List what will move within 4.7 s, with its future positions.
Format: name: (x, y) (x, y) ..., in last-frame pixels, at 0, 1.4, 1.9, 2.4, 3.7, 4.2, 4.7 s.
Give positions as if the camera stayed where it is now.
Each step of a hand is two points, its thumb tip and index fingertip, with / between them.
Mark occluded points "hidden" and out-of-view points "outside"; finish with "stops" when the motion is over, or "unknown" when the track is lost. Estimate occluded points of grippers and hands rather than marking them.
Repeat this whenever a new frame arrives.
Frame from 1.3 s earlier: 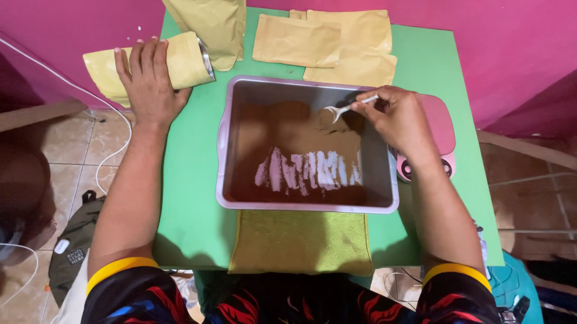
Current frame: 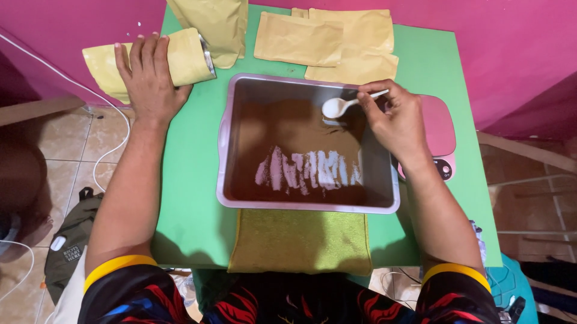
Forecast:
white plastic spoon: (349, 103) (340, 112) (338, 105) (336, 113) (342, 119) (334, 121) (336, 121)
yellow foil-lined pouch: (149, 65) (149, 65) (149, 65) (147, 63) (188, 149) stops
left hand: (180, 81)/(162, 38) (182, 81)/(162, 38) (182, 81)/(162, 38) (182, 75)/(162, 38) outside/(309, 224) unknown
right hand: (360, 96)/(359, 95) (346, 104)/(346, 102) (346, 103)/(348, 102) (343, 106)/(342, 103) (347, 117)/(342, 110) (341, 119)/(335, 115) (341, 120)/(336, 114)

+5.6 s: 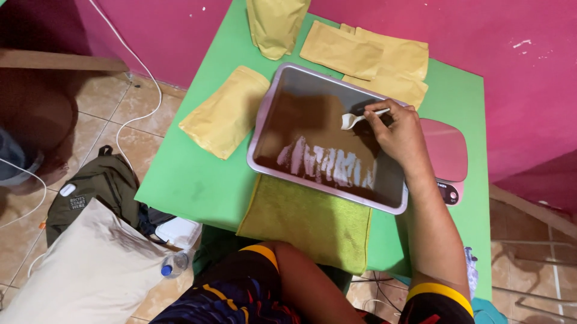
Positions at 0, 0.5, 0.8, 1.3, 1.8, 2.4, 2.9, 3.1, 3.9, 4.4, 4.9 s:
white plastic spoon: (362, 117) (359, 118) (359, 118) (364, 118) (363, 117) (359, 111) (352, 124) (357, 115) (383, 110) (376, 116) (388, 120)
yellow foil-lined pouch: (226, 112) (226, 112) (226, 112) (226, 112) (226, 112) (218, 104) (217, 102) (215, 100) (281, 49) (285, 61) (284, 61)
right hand: (365, 116)/(363, 110) (365, 117)/(362, 110) (364, 117)/(362, 110) (371, 113)/(370, 111) (367, 114)/(370, 109) (371, 115)/(366, 107) (363, 121)/(358, 116) (370, 115)/(365, 108) (402, 102)/(398, 98) (381, 111)/(390, 103) (407, 112)/(419, 128)

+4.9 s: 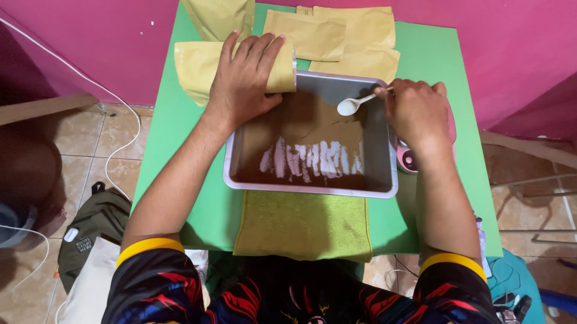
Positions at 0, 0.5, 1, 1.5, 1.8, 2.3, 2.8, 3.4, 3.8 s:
white plastic spoon: (362, 101) (352, 93) (341, 103) (343, 101) (346, 104) (338, 104) (340, 101) stops
right hand: (378, 89)/(395, 102) (377, 80)/(372, 101) (348, 96)/(352, 115) (353, 91)/(357, 109) (362, 94)/(356, 98) (346, 97)/(356, 111) (353, 93)/(358, 103) (354, 91)/(365, 104) (361, 87)/(361, 99)

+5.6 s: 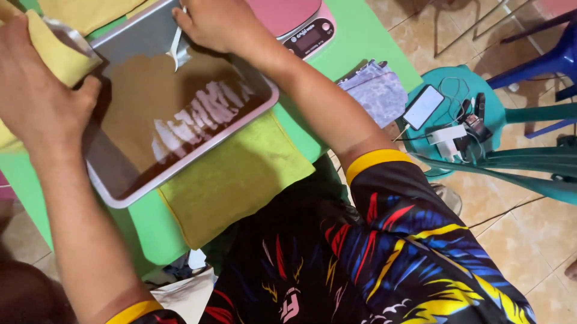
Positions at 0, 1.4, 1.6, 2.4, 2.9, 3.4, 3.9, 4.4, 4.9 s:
white plastic spoon: (178, 39) (291, 84) (274, 72) (279, 72) (284, 84) (271, 81) (279, 72) (288, 87) (267, 87)
yellow foil-lined pouch: (32, 76) (150, 67) (151, 68) (152, 69) (149, 68) stops
left hand: (92, 79)/(21, 20) (207, 90)/(193, 29) (207, 90)/(194, 30) (209, 91)/(194, 30) (205, 90)/(194, 29) (205, 90)/(194, 30) (207, 91)/(195, 30) (204, 89)/(189, 31) (204, 87)/(191, 31)
right hand: (175, 11)/(189, 9) (294, 74)/(314, 81) (286, 59)/(297, 65) (290, 61)/(304, 70) (294, 74)/(306, 76) (281, 76)/(288, 77) (292, 70)/(302, 69) (300, 76)/(313, 79) (278, 81)/(287, 83)

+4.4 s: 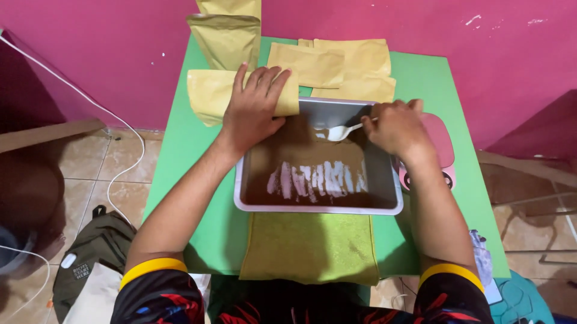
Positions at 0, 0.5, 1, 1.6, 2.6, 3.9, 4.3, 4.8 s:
white plastic spoon: (351, 129) (334, 126) (342, 121) (352, 121) (337, 126) (355, 129) (346, 130) (329, 122)
right hand: (365, 122)/(374, 126) (346, 123)/(352, 126) (357, 118)/(362, 121) (367, 113)/(378, 120) (341, 123)/(353, 130) (367, 122)/(376, 127) (359, 125)/(367, 128) (346, 116)/(356, 125)

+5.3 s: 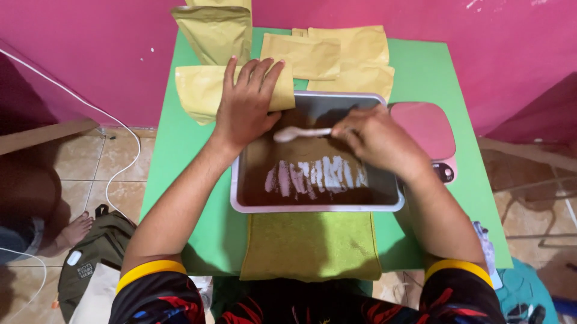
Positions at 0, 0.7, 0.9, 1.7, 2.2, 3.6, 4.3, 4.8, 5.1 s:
white plastic spoon: (306, 132) (292, 137) (321, 127) (313, 151) (341, 130) (370, 116) (361, 113) (362, 111) (356, 113)
right hand: (337, 136)/(330, 135) (312, 140)/(330, 147) (344, 132)/(344, 132) (346, 150)/(336, 151) (370, 134)/(370, 131) (378, 108)/(376, 88) (376, 98)/(369, 80) (383, 97)/(373, 86) (367, 102)/(358, 92)

